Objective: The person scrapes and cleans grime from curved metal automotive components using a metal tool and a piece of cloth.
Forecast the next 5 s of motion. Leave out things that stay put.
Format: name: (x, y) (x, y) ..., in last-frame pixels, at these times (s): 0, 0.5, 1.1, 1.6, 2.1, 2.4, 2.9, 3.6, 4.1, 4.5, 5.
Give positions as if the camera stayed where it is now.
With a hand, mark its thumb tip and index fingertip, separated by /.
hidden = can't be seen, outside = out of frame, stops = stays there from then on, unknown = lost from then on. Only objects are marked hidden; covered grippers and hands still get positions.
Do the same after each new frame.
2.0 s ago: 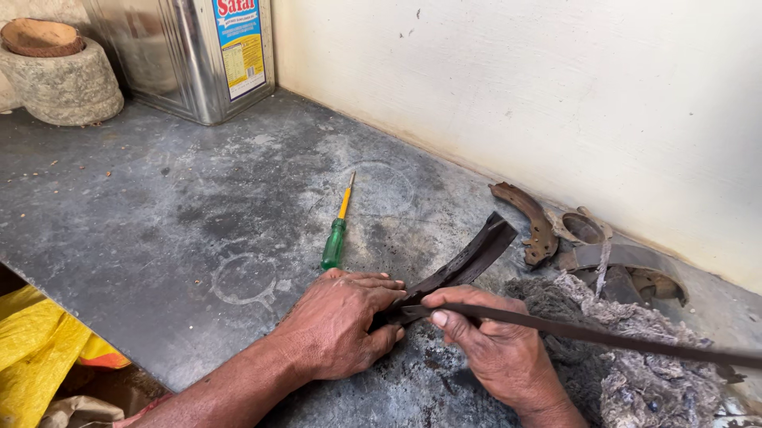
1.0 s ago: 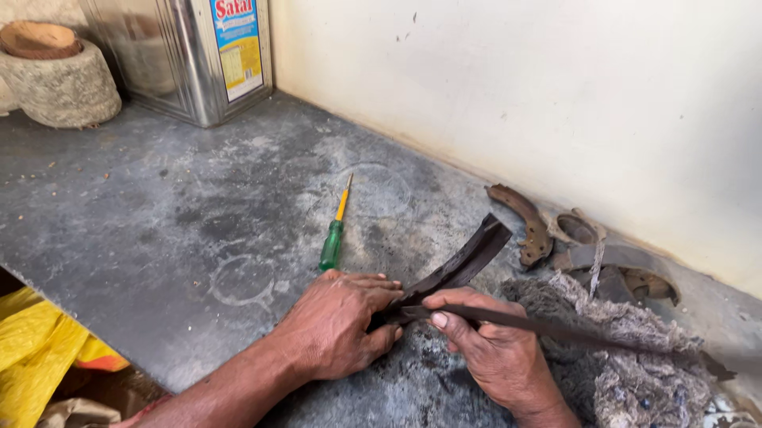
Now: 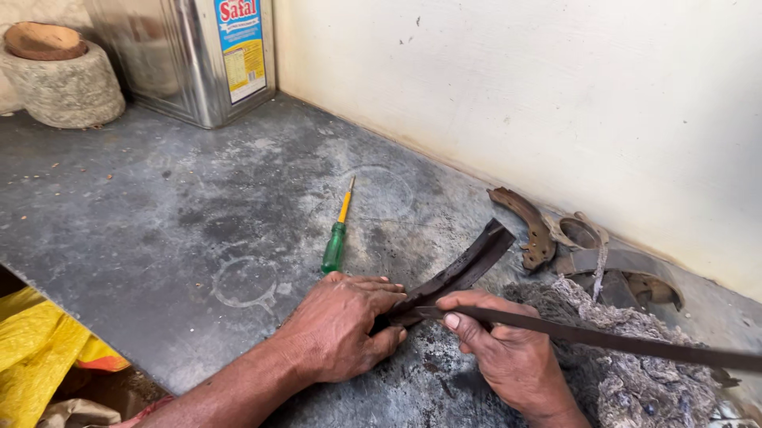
dark curved brake shoe: (438, 285) (438, 291) (438, 293) (432, 296) (424, 295) (419, 296) (415, 289) (398, 294) (408, 300) stops
long flat metal scraper blade: (595, 338) (604, 316) (577, 340) (544, 347) (566, 338) (562, 225) (572, 397) (412, 337) (386, 342) (398, 333) (386, 339)
left hand: (397, 339)/(401, 300) (395, 340)/(397, 301) (398, 338)/(398, 300) (395, 338)/(395, 300) (384, 340)/(389, 302) (382, 341)/(386, 300) (374, 340)/(378, 299) (383, 343)/(371, 309) (368, 357)/(376, 311) (368, 359)/(377, 314) (366, 359)/(372, 310)
right hand: (448, 316)/(440, 303) (479, 304)/(476, 290) (520, 286)/(512, 262) (509, 294)/(504, 248) (603, 273)/(581, 246) (568, 257)/(557, 206) (441, 354)/(427, 322) (426, 360)/(428, 334) (401, 359)/(401, 341) (411, 355)/(409, 342) (399, 360)/(399, 344)

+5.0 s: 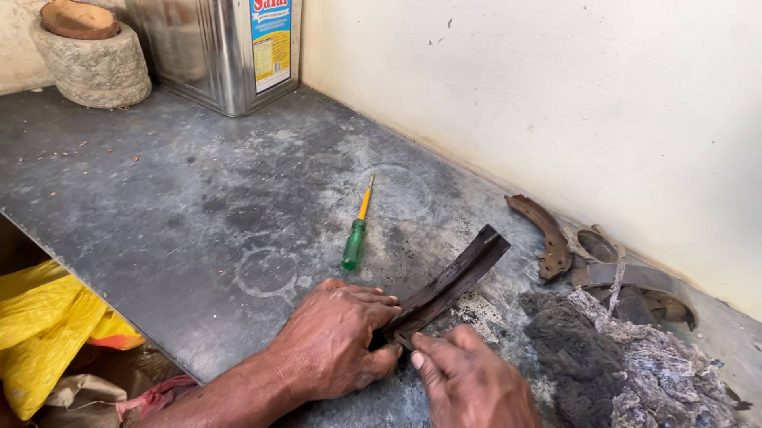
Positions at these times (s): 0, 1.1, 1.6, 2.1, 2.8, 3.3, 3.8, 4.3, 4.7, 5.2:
dark curved brake shoe: (429, 304) (431, 301) (428, 306) (431, 311) (429, 309) (431, 312) (430, 312) (430, 312) (432, 313) (424, 320)
long flat metal scraper blade: (404, 340) (430, 330) (558, 419) (563, 423) (557, 424) (418, 344) outside (434, 337) (435, 337) (573, 427)
left hand: (387, 359)/(394, 310) (387, 351)/(382, 329) (391, 354)/(382, 334) (393, 358)/(386, 334) (396, 359)/(395, 325) (393, 362)/(392, 329) (392, 362)/(380, 344) stops
right hand: (417, 362)/(415, 346) (440, 357)/(442, 339) (427, 363)/(426, 348) (430, 363)/(432, 349) (431, 372)/(427, 350) (432, 373)/(427, 352) (449, 352)/(450, 340) (444, 364)/(445, 343) (446, 368)/(444, 339) (443, 346)/(444, 333)

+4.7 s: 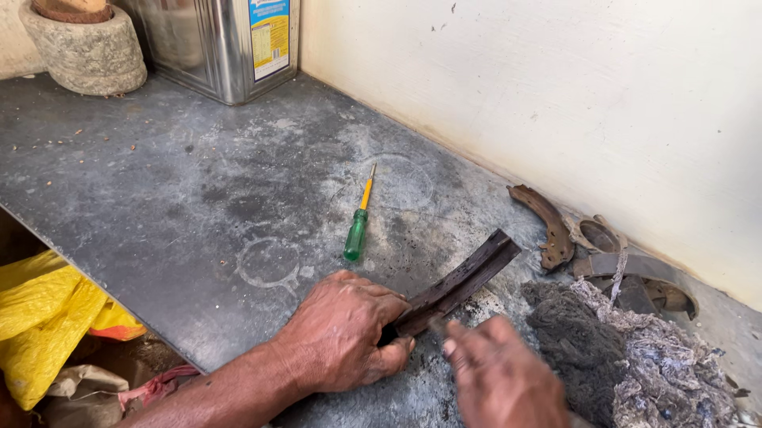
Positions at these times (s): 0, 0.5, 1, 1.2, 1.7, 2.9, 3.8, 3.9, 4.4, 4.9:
long flat metal scraper blade: (438, 325) (577, 412) (571, 419) (582, 413) (589, 417) (444, 333) (424, 325) (421, 325) (421, 328) (445, 328)
left hand: (400, 351)/(383, 333) (401, 352)/(382, 331) (395, 345)/(372, 327) (392, 348)/(372, 331) (399, 356)/(383, 334) (403, 344)/(383, 321) (413, 298)/(410, 274) (415, 299)/(411, 278) (412, 289)/(404, 273) (415, 293)/(407, 281)
right hand: (449, 355)/(447, 327) (446, 334)/(447, 320) (429, 356)/(430, 337) (453, 352)/(448, 324) (454, 347)/(457, 339) (447, 359)/(455, 341) (441, 343)/(439, 334) (437, 345)/(439, 333) (439, 345)/(440, 339) (462, 340)/(466, 343)

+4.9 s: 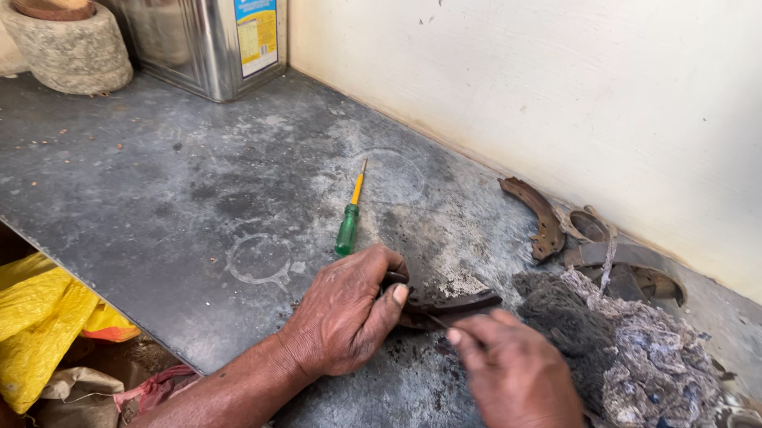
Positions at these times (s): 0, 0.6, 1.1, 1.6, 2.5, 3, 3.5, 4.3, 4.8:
dark curved brake shoe: (423, 309) (427, 308) (429, 319) (437, 315) (442, 316) (441, 316) (440, 317) (444, 318) (449, 317)
long flat metal scraper blade: (437, 322) (427, 326) (443, 334) outside (449, 343) outside outside stops
left hand: (405, 288)/(397, 276) (400, 286)/(398, 271) (403, 291)/(394, 281) (434, 329)/(412, 293) (440, 335)/(417, 295) (440, 332)/(417, 299) (439, 331)/(416, 296) (439, 328)/(414, 302) (442, 339)/(417, 297)
right hand: (454, 334)/(458, 337) (437, 344)/(445, 341) (458, 355)/(463, 359) (447, 356)/(447, 351) (463, 362)/(459, 353) (455, 373)/(453, 361) (469, 346)/(475, 341) (467, 351)/(471, 342) (464, 351)/(470, 344)

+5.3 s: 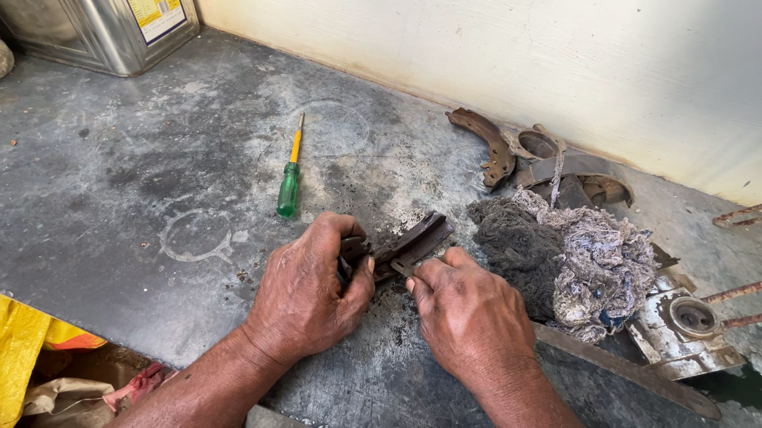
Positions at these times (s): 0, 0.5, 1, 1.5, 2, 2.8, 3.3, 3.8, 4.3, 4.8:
long flat metal scraper blade: (550, 338) (545, 346) (554, 333) (559, 327) (551, 332) (410, 272) (564, 335) (574, 333) (548, 348) (563, 334)
right hand: (412, 283)/(421, 280) (404, 294)/(410, 287) (418, 291)/(422, 281) (429, 279)/(433, 273) (424, 287)/(418, 278) (423, 290)/(420, 282) (447, 286)/(446, 280) (445, 278)/(455, 275) (422, 299)/(427, 298) (440, 282)/(432, 270)

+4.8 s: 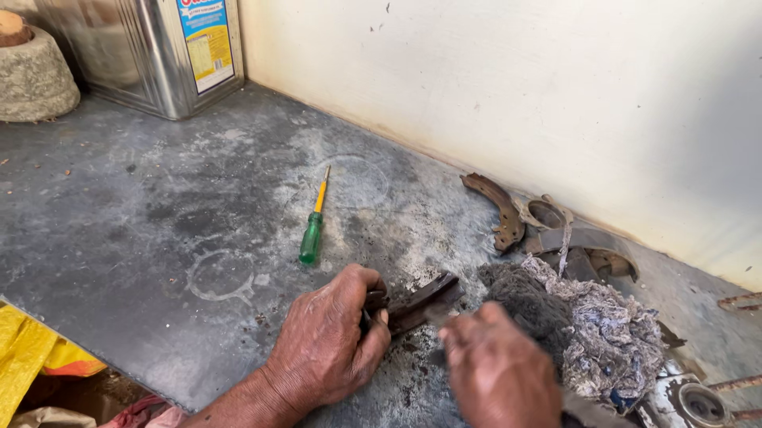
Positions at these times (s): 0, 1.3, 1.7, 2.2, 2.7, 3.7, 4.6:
dark curved brake shoe: (401, 315) (409, 290) (411, 290) (409, 292) (409, 321) (421, 319) (412, 312)
long flat metal scraper blade: (575, 404) (586, 391) (588, 396) (453, 315) (467, 306) (582, 427) (441, 305)
left hand: (384, 314)/(374, 287) (415, 279)/(416, 239) (408, 286)/(417, 245) (414, 284)/(413, 242) (443, 322)/(419, 257) (456, 323)/(428, 298) (443, 316)/(413, 300)
right hand: (452, 339)/(444, 325) (448, 337)/(452, 335) (452, 337)/(451, 333) (468, 332)/(471, 331) (474, 329)/(474, 290) (459, 316)/(456, 294) (460, 325)/(457, 294)

